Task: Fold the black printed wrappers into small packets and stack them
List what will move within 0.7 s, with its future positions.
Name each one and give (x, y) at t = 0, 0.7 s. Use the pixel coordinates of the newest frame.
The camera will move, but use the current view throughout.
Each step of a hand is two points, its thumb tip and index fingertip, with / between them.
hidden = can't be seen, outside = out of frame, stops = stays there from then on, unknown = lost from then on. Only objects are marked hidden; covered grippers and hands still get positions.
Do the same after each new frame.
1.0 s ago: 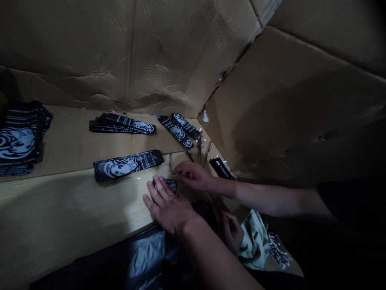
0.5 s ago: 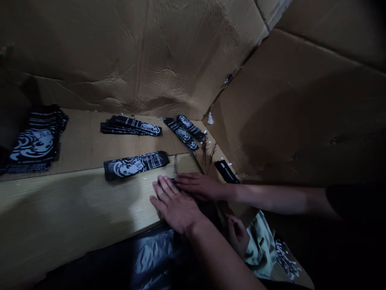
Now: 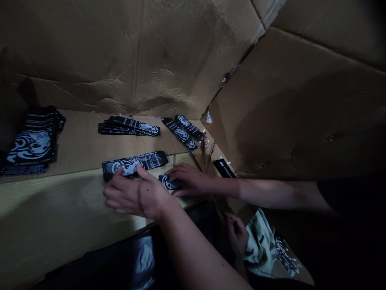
right hand: (174, 197)/(170, 184) (178, 193)/(169, 175)

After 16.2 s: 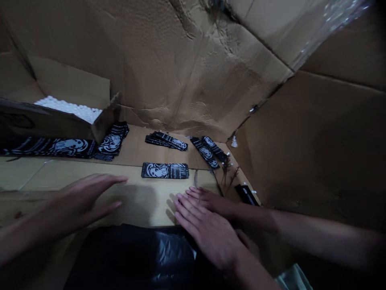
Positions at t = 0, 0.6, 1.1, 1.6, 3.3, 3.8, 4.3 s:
fanned stack of black printed wrappers: (166, 141) (166, 141) (166, 141) (166, 141) (187, 148) (193, 153) (195, 156)
left hand: (117, 199)/(125, 180) (160, 177)/(163, 157) (157, 178)/(160, 160) stops
right hand: (198, 215)/(184, 198) (193, 204)/(185, 192) (229, 201)/(221, 194) (193, 202)/(188, 193) (193, 155)/(193, 151) (192, 164)/(200, 156) (190, 177)/(197, 164)

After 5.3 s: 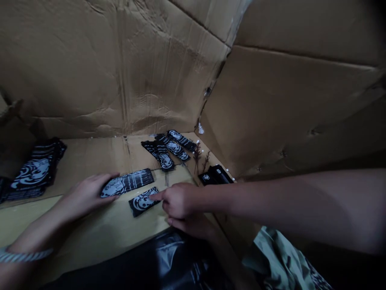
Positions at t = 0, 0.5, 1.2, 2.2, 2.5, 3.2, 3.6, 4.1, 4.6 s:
small folded black printed wrapper packet: (145, 201) (145, 201) (149, 203) (154, 199) stops
long black skull-print wrappers: (127, 183) (127, 181) (128, 181) (126, 182) (126, 182) (125, 183) (118, 174) (122, 184) (121, 184)
left hand: (119, 189)/(119, 173) (118, 189)/(119, 173) (119, 192)/(119, 177) (119, 190)/(116, 180) (117, 188)/(113, 181) (115, 180)/(111, 182) (106, 174)/(103, 175) (102, 189)/(103, 176) (93, 196)/(98, 177)
right hand: (168, 219)/(160, 202) (167, 220)/(167, 220) (150, 217)/(149, 194) (155, 213)/(154, 193) (159, 201)/(157, 188) (168, 197)/(165, 185) (167, 201)/(165, 186) stops

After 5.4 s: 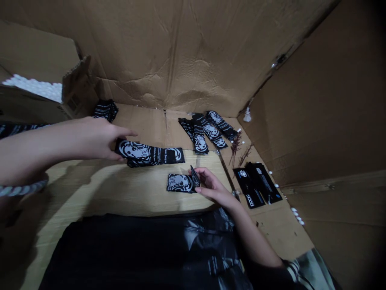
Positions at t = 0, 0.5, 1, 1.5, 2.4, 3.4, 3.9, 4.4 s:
small folded black printed wrapper packet: (183, 182) (185, 182) (185, 185) (185, 179) (193, 178) (186, 183) (189, 178) (184, 182)
long black skull-print wrappers: (150, 153) (153, 164) (157, 176) (161, 188) (166, 182) (152, 183) (164, 180) (158, 182)
right hand: (193, 190)/(193, 173) (195, 188)/(196, 171) (194, 189)/(195, 171) (195, 188)/(195, 172) (193, 190)/(194, 173) (194, 189)/(194, 173) (189, 189)/(189, 171) (185, 195)/(184, 169)

